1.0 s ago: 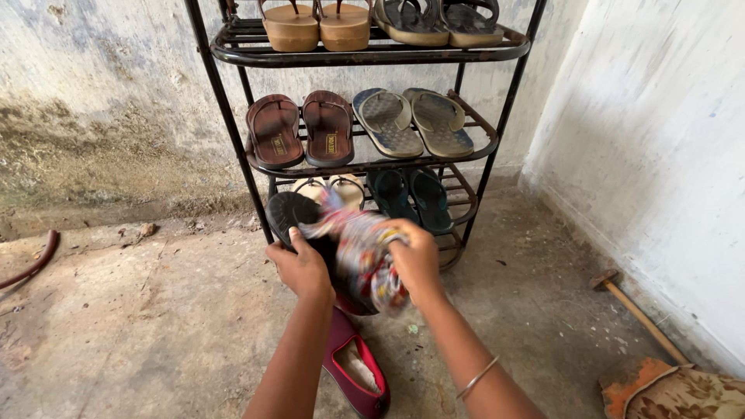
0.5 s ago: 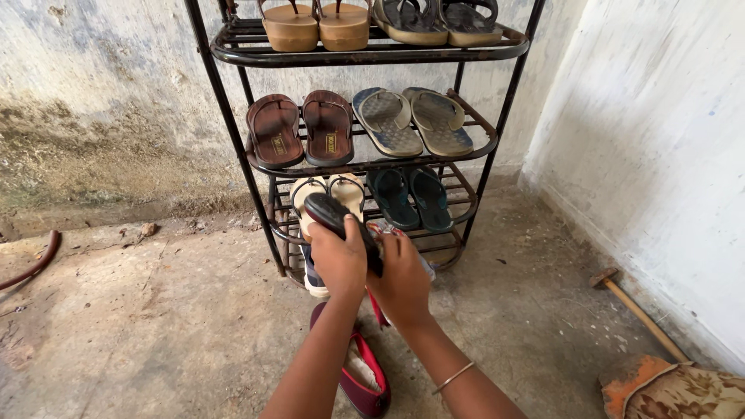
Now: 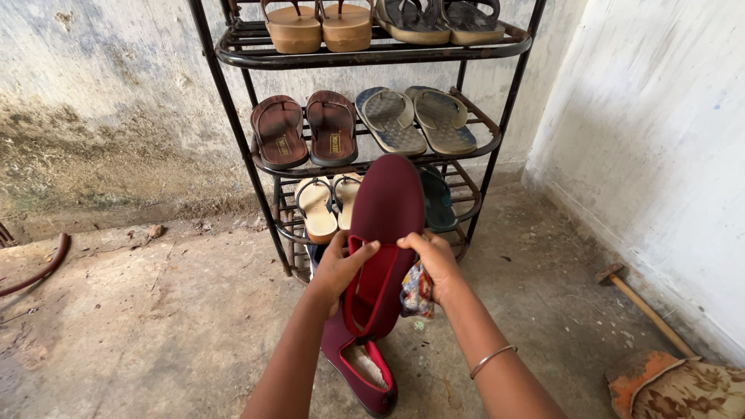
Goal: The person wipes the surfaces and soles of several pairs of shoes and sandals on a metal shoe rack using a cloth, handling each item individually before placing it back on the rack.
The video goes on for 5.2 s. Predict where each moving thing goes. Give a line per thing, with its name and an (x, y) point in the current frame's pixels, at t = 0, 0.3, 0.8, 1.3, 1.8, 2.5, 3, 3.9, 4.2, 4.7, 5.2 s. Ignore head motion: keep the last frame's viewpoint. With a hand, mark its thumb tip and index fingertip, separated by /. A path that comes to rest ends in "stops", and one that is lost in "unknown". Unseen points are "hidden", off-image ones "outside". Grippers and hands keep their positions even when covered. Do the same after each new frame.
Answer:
maroon slip-on shoe: (382, 242) (368, 252) (341, 252) (334, 263) (329, 278) (331, 263) (312, 256) (325, 242) (362, 254) (342, 255) (337, 245)
multicolored patterned cloth: (417, 291) (422, 266) (397, 337) (384, 280) (342, 270) (425, 208) (441, 191) (376, 264) (403, 265) (488, 152) (469, 174)
left hand: (374, 245)/(362, 235) (359, 251)/(348, 237) (330, 243)/(329, 241) (326, 259)/(305, 242) (323, 267)/(293, 247) (321, 268)/(298, 252) (298, 250)/(281, 260) (343, 240)/(286, 251) (386, 275)/(366, 238) (355, 258)/(332, 254) (330, 242)/(323, 257)
right hand: (403, 239)/(401, 238) (433, 227)/(439, 219) (395, 290)/(389, 279) (400, 260)/(387, 247) (378, 259)/(366, 245) (456, 203)/(459, 181) (452, 212)/(451, 192) (394, 273)/(375, 261) (414, 257)/(396, 252) (504, 176)/(526, 161) (489, 182)/(506, 160)

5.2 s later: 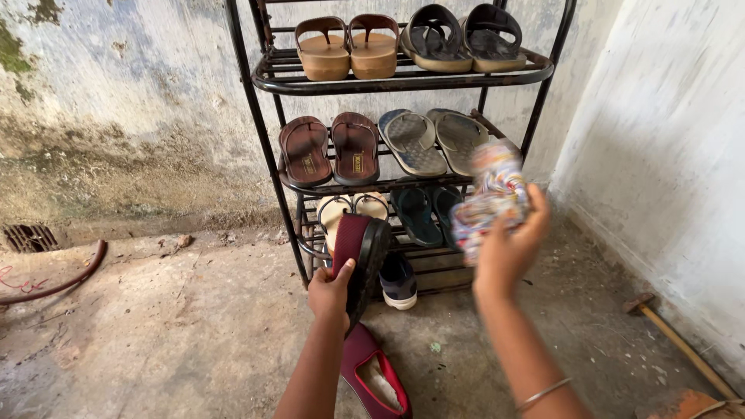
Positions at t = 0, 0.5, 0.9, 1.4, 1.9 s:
maroon slip-on shoe: (359, 265) (352, 271) (358, 264) (333, 272) (321, 275)
multicolored patterned cloth: (491, 204) (452, 221) (433, 265) (476, 250) (460, 247)
left hand: (352, 262)/(344, 277) (342, 254)/(339, 273) (348, 256)/(348, 266) (351, 266)/(335, 264) (351, 278)/(346, 268)
right hand: (511, 212)/(528, 191) (467, 237)/(484, 215) (468, 258)/(469, 236) (479, 255)/(505, 231) (492, 253)/(503, 227)

